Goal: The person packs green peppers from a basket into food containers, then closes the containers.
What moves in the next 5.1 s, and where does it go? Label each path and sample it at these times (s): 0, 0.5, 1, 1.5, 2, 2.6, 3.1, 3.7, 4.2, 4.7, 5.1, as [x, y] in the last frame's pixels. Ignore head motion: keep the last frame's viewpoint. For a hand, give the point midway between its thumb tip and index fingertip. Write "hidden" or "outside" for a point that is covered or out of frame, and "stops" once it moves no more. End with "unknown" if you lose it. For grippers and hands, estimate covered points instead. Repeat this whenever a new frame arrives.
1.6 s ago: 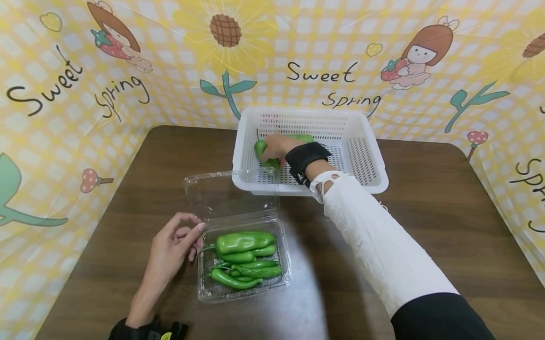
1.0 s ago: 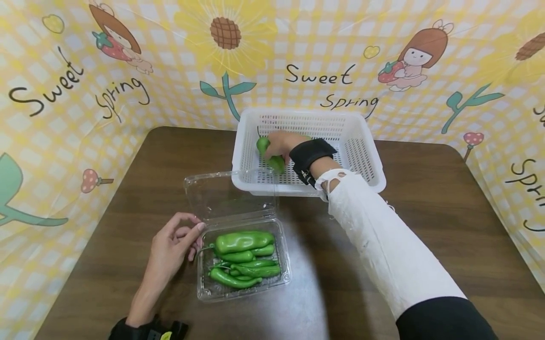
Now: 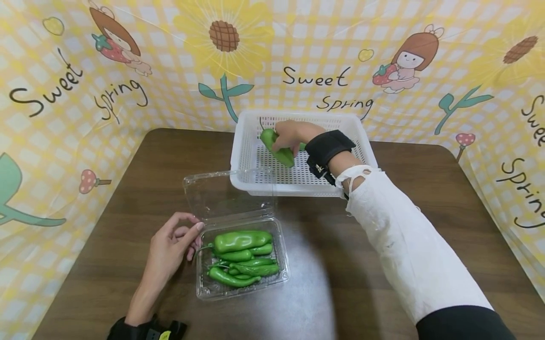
large green pepper with curved stem: [277, 147] [282, 144] [287, 143] [302, 147] [310, 156] [303, 180] [289, 203] [270, 220] [252, 236] [245, 253] [245, 256]
right hand: [268, 147] [272, 144] [278, 143] [292, 145] [300, 154] [293, 178] [279, 203] [261, 219] [243, 235] [239, 252] [239, 254]

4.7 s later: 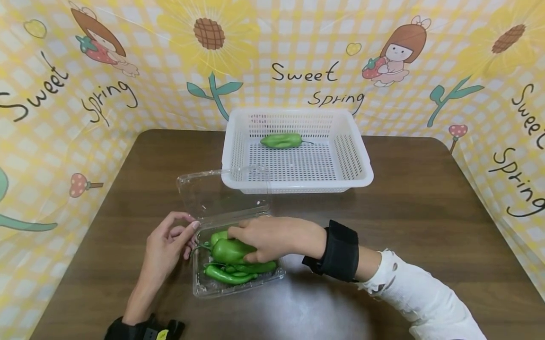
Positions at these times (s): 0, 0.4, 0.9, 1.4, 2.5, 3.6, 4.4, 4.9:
right hand: [230, 251] [231, 253] [233, 260] [232, 256] [229, 249] [262, 133] [277, 118] [279, 130]

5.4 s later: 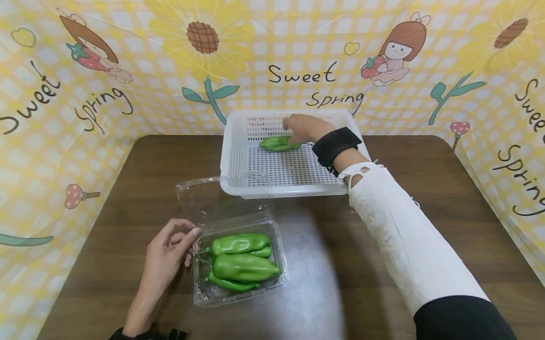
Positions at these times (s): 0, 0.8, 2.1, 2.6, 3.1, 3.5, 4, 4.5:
ridged green pepper: [280, 144] [276, 143] [275, 142] [274, 141] [272, 138] [273, 134] [280, 132] [288, 137]
right hand: [277, 137] [277, 143] [278, 144] [277, 141] [275, 137] [278, 133] [285, 132] [296, 136]

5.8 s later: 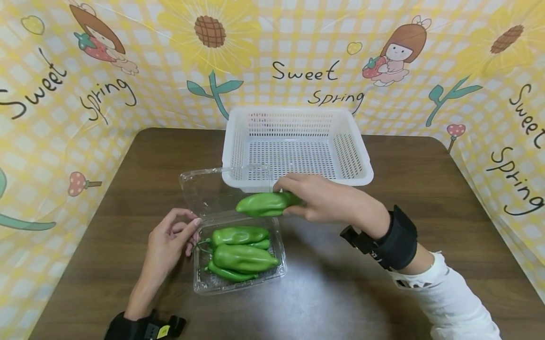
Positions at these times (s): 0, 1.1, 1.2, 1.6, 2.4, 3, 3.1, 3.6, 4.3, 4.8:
ridged green pepper: [266, 204] [238, 232] [235, 234] [234, 232] [231, 235] [229, 246] [229, 246] [230, 247] stops
right hand: [272, 205] [242, 232] [241, 233] [238, 234] [237, 239] [235, 246] [236, 246] [237, 246] [237, 226] [258, 166]

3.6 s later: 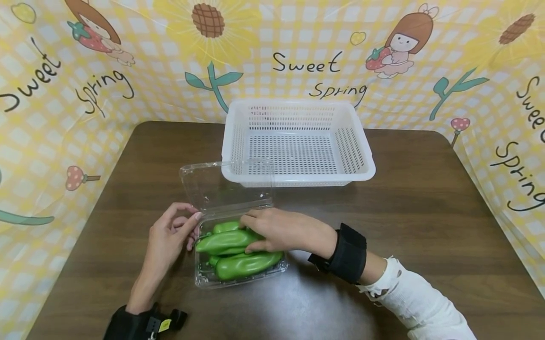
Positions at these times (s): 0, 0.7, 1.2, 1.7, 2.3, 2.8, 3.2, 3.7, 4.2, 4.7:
left hand: [192, 212] [193, 212] [193, 212] [192, 213] [186, 211] [185, 209] [180, 207] [175, 215] [178, 232] [182, 245]
right hand: [237, 241] [237, 222] [258, 161] [257, 161] [262, 169] [267, 183] [269, 196] [271, 211] [274, 231] [276, 247]

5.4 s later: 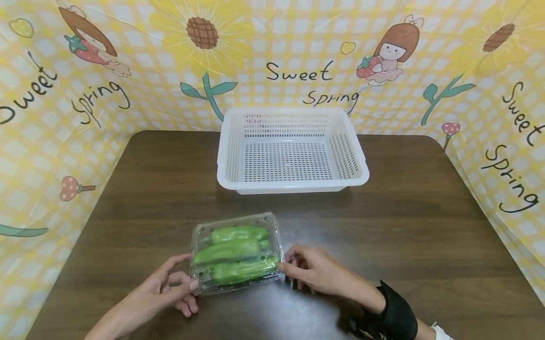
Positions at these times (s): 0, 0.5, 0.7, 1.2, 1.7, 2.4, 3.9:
large green pepper with curved stem: [244, 271] [247, 270] [250, 269] [262, 263] [276, 257] [287, 258] [293, 256]
ridged green pepper: [227, 251] [231, 250] [234, 249] [247, 246] [262, 241] [274, 242] [281, 239]
clear plastic clamshell container: [238, 253] [240, 252] [244, 251] [256, 247] [271, 242] [283, 243] [289, 241]
left hand: [185, 266] [190, 265] [194, 264] [212, 260] [226, 253] [239, 255] [220, 239]
right hand: [272, 268] [273, 273] [275, 274] [287, 269] [299, 265] [310, 268] [338, 243]

